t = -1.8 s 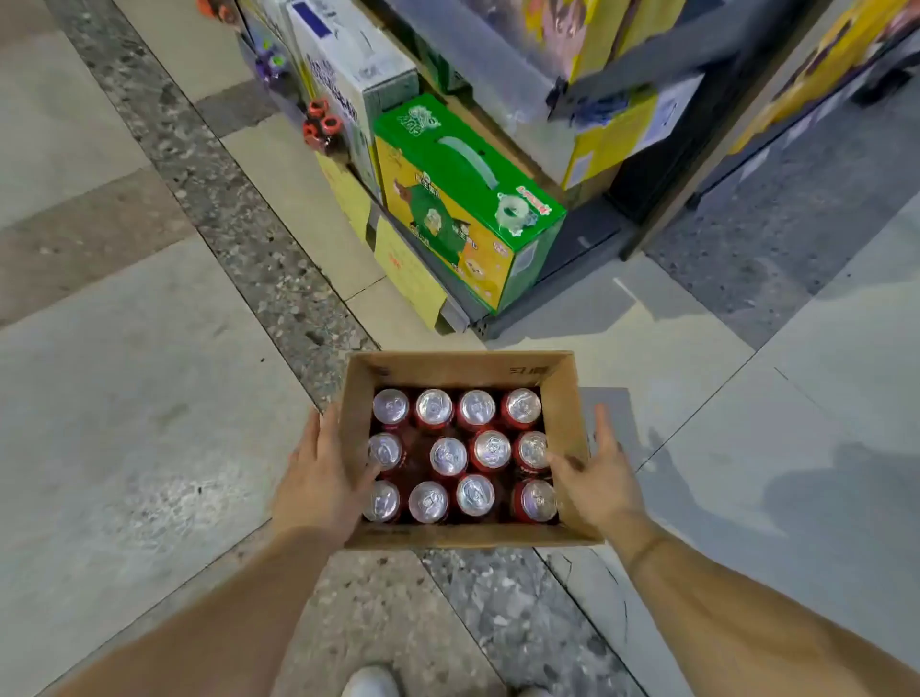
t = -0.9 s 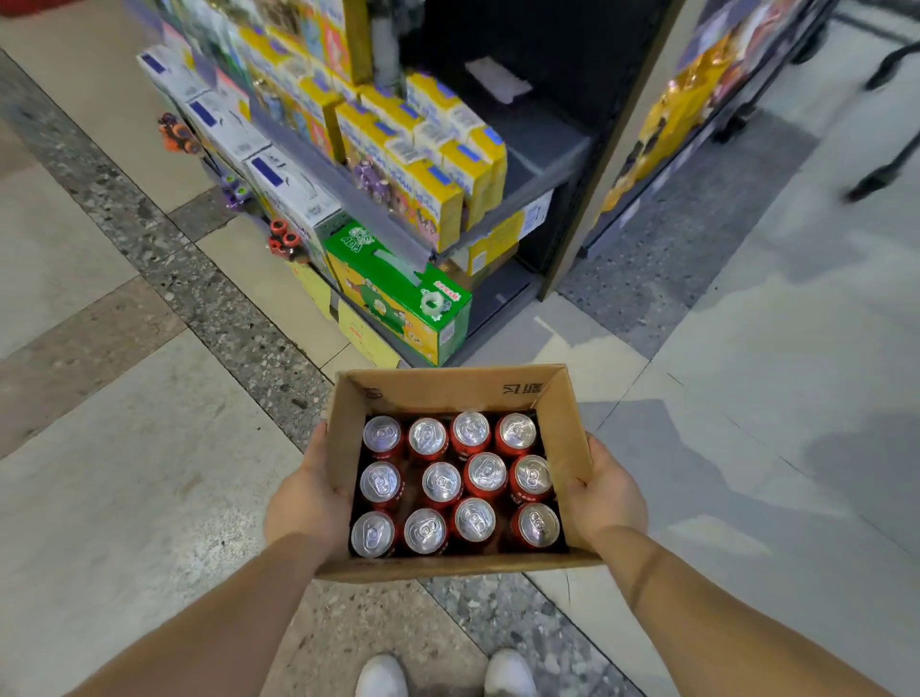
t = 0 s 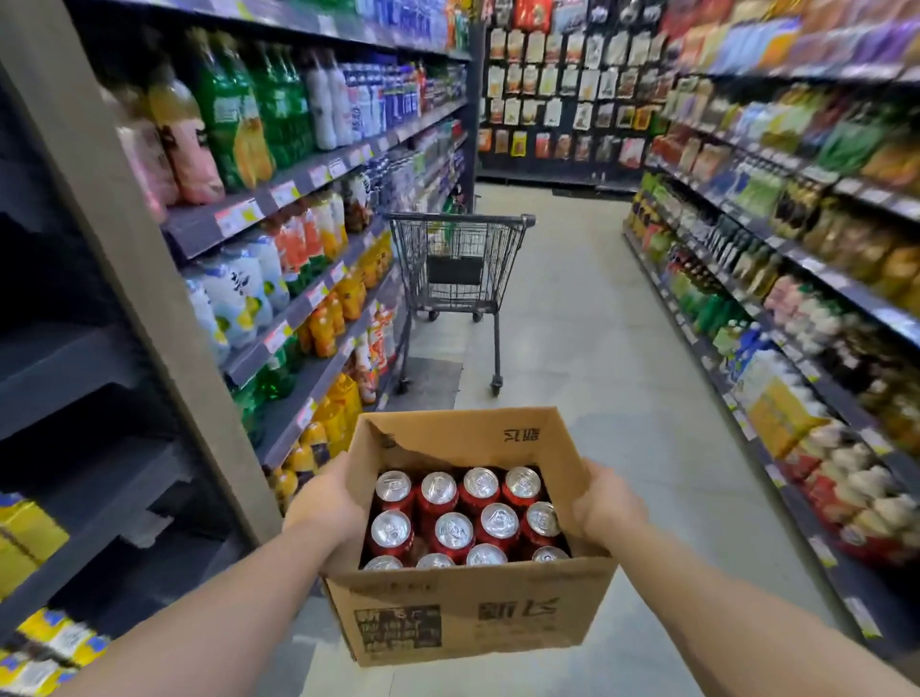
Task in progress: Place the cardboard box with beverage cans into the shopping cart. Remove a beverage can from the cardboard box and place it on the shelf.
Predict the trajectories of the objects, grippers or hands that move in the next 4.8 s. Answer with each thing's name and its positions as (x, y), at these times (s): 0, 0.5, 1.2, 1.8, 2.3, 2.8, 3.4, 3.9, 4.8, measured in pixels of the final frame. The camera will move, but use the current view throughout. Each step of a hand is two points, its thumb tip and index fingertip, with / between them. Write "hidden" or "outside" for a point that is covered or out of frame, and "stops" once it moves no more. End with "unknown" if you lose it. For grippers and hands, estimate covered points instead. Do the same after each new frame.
open cardboard box of cans: (466, 535) (555, 341) (638, 212) (559, 161) (501, 158) (468, 193) (455, 233) (456, 235) (455, 245)
red cola can: (453, 537) (544, 333) (630, 206) (557, 157) (501, 156) (467, 194) (458, 234) (458, 235) (453, 256)
red cola can: (497, 527) (569, 339) (648, 211) (566, 159) (505, 152) (468, 187) (457, 228) (457, 230) (452, 249)
red cola can: (437, 496) (539, 313) (625, 194) (549, 152) (486, 157) (454, 196) (446, 237) (446, 238) (439, 257)
red cola can: (480, 490) (563, 320) (641, 200) (557, 154) (490, 155) (455, 191) (446, 231) (446, 232) (440, 250)
left hand: (374, 497)/(361, 448) (495, 302)/(494, 289) (594, 193)/(592, 190) (527, 148)/(522, 143) (480, 151)/(472, 151) (456, 193)/(443, 193) (453, 246)/(439, 242) (453, 246)/(439, 246) (457, 255)/(443, 261)
right hand: (576, 490)/(569, 474) (623, 327)/(618, 322) (689, 197)/(682, 193) (587, 146)/(581, 145) (505, 141)/(499, 141) (460, 179)/(457, 183) (454, 224)/(448, 223) (455, 225)/(446, 221) (456, 250)/(442, 247)

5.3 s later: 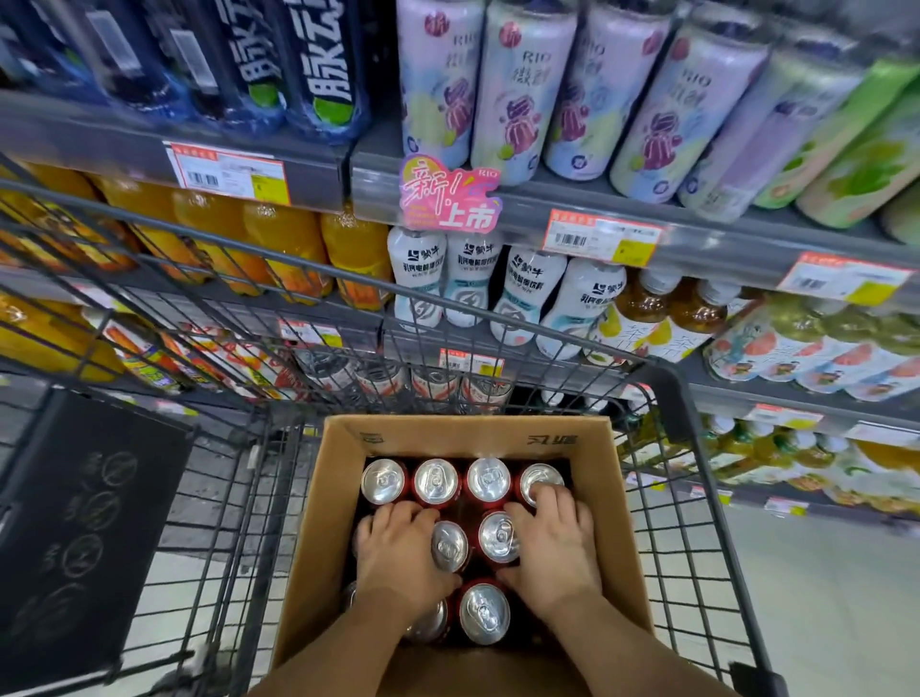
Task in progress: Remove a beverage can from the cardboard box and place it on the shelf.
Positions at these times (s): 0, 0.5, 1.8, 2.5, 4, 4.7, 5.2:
red cola can: (448, 546) (428, 531) hidden hidden outside outside outside
red cola can: (499, 537) (540, 545) hidden hidden outside outside outside
left hand: (464, 567)/(439, 498) (470, 608)/(440, 472) unknown
right hand: (494, 559)/(505, 499) (515, 624)/(550, 497) unknown

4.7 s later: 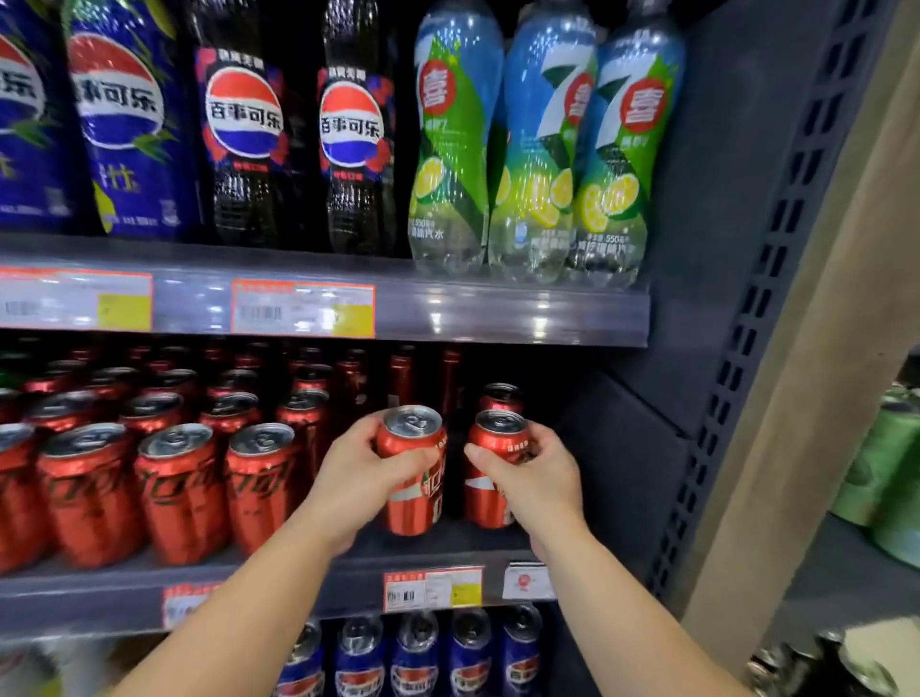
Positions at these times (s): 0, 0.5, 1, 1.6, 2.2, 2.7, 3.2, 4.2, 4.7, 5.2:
red cola can: (411, 470) (410, 473) (410, 461) (412, 460) (405, 448) (399, 429) (395, 421) stops
red cola can: (496, 469) (492, 466) (473, 453) (461, 441) (460, 440) (454, 432) (452, 424) (450, 418) (447, 411) (447, 411)
left hand: (435, 459)/(418, 416) (434, 465)/(416, 422) (435, 450)/(411, 408) (444, 483)/(406, 418) (423, 483)/(381, 429) (406, 462)/(377, 426) (404, 448)/(377, 420) (402, 446)/(374, 418) (429, 472)/(394, 427) (256, 539)/(243, 473)
right hand: (464, 453)/(502, 423) (464, 515)/(500, 476) (460, 495)/(493, 472) (447, 482)/(481, 475) (454, 491)/(480, 463) (448, 501)/(451, 460) (448, 493)/(473, 431) (438, 492)/(455, 447) (434, 492)/(451, 438) (240, 542)/(291, 455)

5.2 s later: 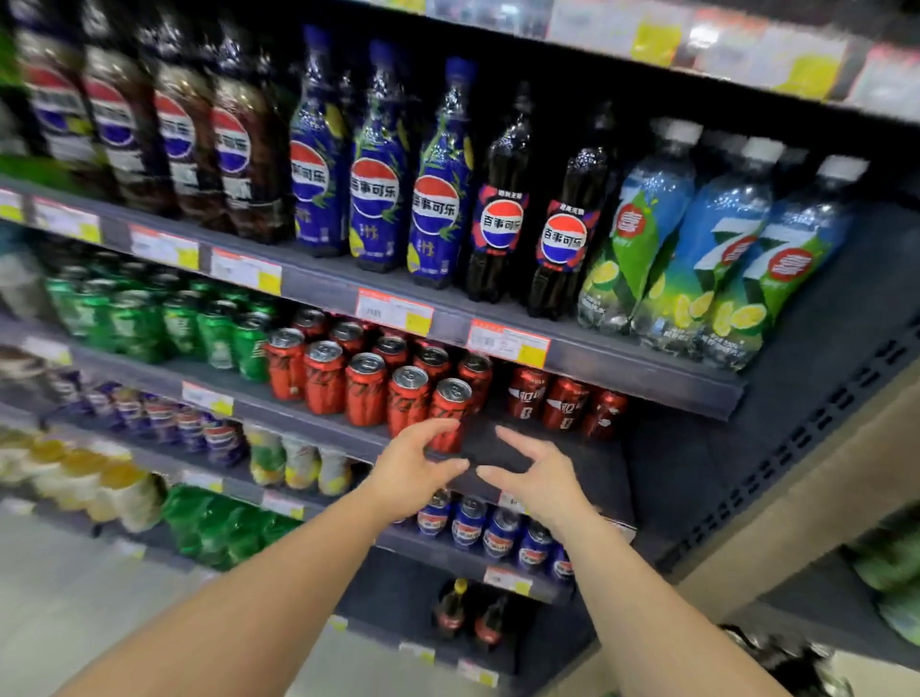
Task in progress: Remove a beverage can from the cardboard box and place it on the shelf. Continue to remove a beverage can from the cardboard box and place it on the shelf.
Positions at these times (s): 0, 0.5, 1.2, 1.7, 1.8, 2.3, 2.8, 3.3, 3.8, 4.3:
left hand: (465, 461)/(458, 423) outside outside outside outside outside outside outside outside outside
right hand: (469, 467)/(486, 426) outside/(10, 369) outside outside outside outside outside outside outside outside

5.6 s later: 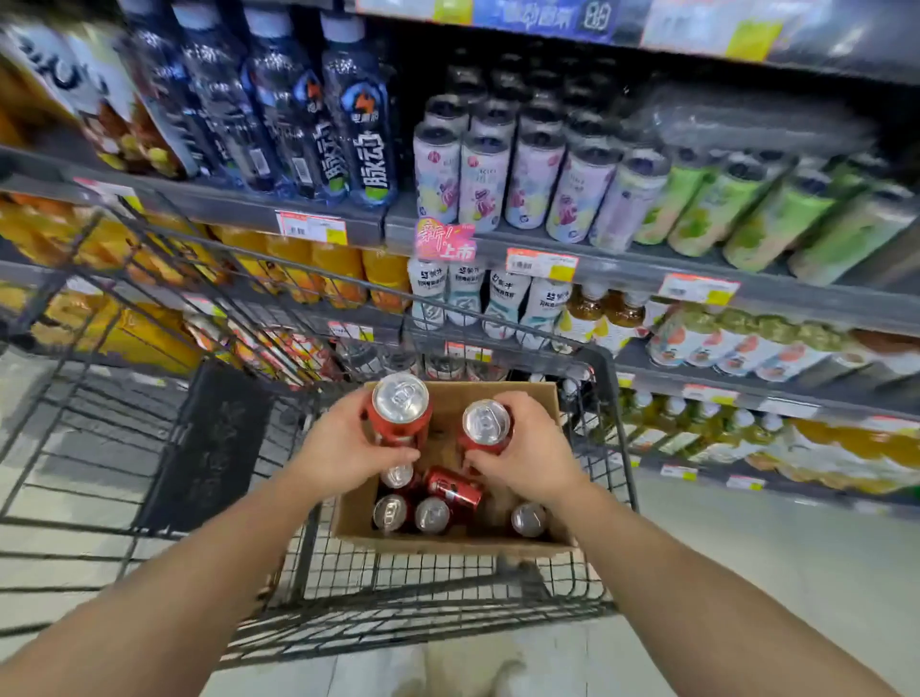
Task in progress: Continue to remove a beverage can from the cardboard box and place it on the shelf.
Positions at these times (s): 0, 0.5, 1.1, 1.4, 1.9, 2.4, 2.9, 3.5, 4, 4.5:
red cola can: (400, 412) (701, 356) outside outside outside outside outside outside outside outside
red cola can: (484, 433) (838, 438) hidden hidden hidden outside outside outside outside outside
left hand: (420, 461)/(400, 396) (733, 430)/(718, 337) outside outside outside outside outside outside outside outside
right hand: (468, 454)/(489, 405) (828, 453)/(849, 414) unknown

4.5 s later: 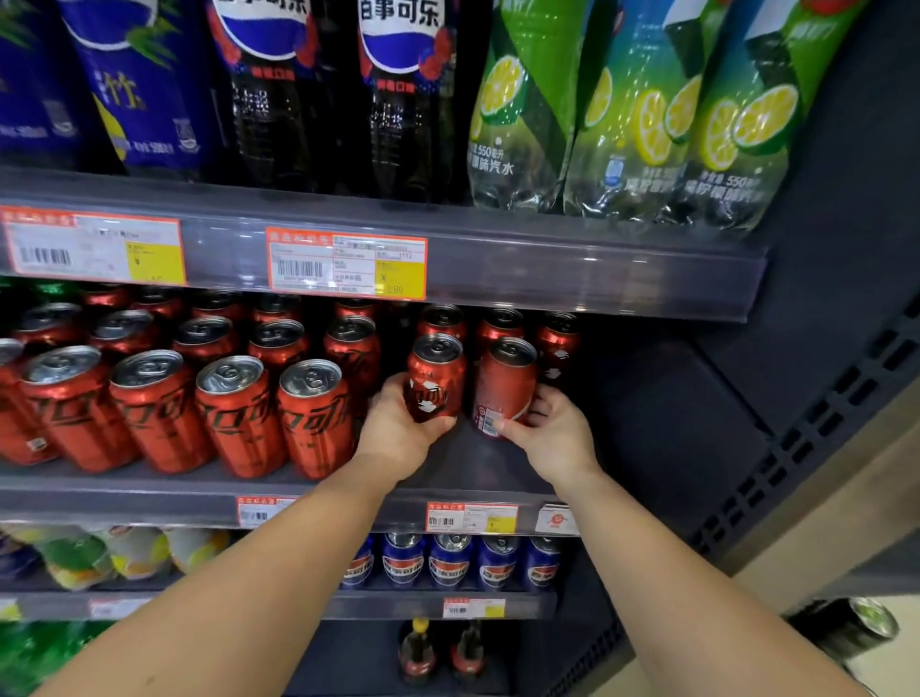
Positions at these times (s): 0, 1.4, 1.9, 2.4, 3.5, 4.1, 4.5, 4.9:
red cola can: (436, 379) (437, 370) (436, 368) (433, 369) (439, 370) (374, 363) hidden hidden
red cola can: (503, 387) (497, 375) (495, 377) (489, 377) (502, 374) (442, 370) hidden hidden
left hand: (458, 423)/(420, 382) (460, 404)/(414, 369) (453, 402)/(422, 363) (446, 408)/(417, 365) (463, 414)/(408, 363) (14, 569)/(6, 462) unknown
right hand: (492, 427)/(517, 390) (476, 417)/(504, 380) (476, 418)/(509, 388) (465, 418)/(496, 381) (483, 434)/(533, 375) (87, 521)/(135, 416) unknown

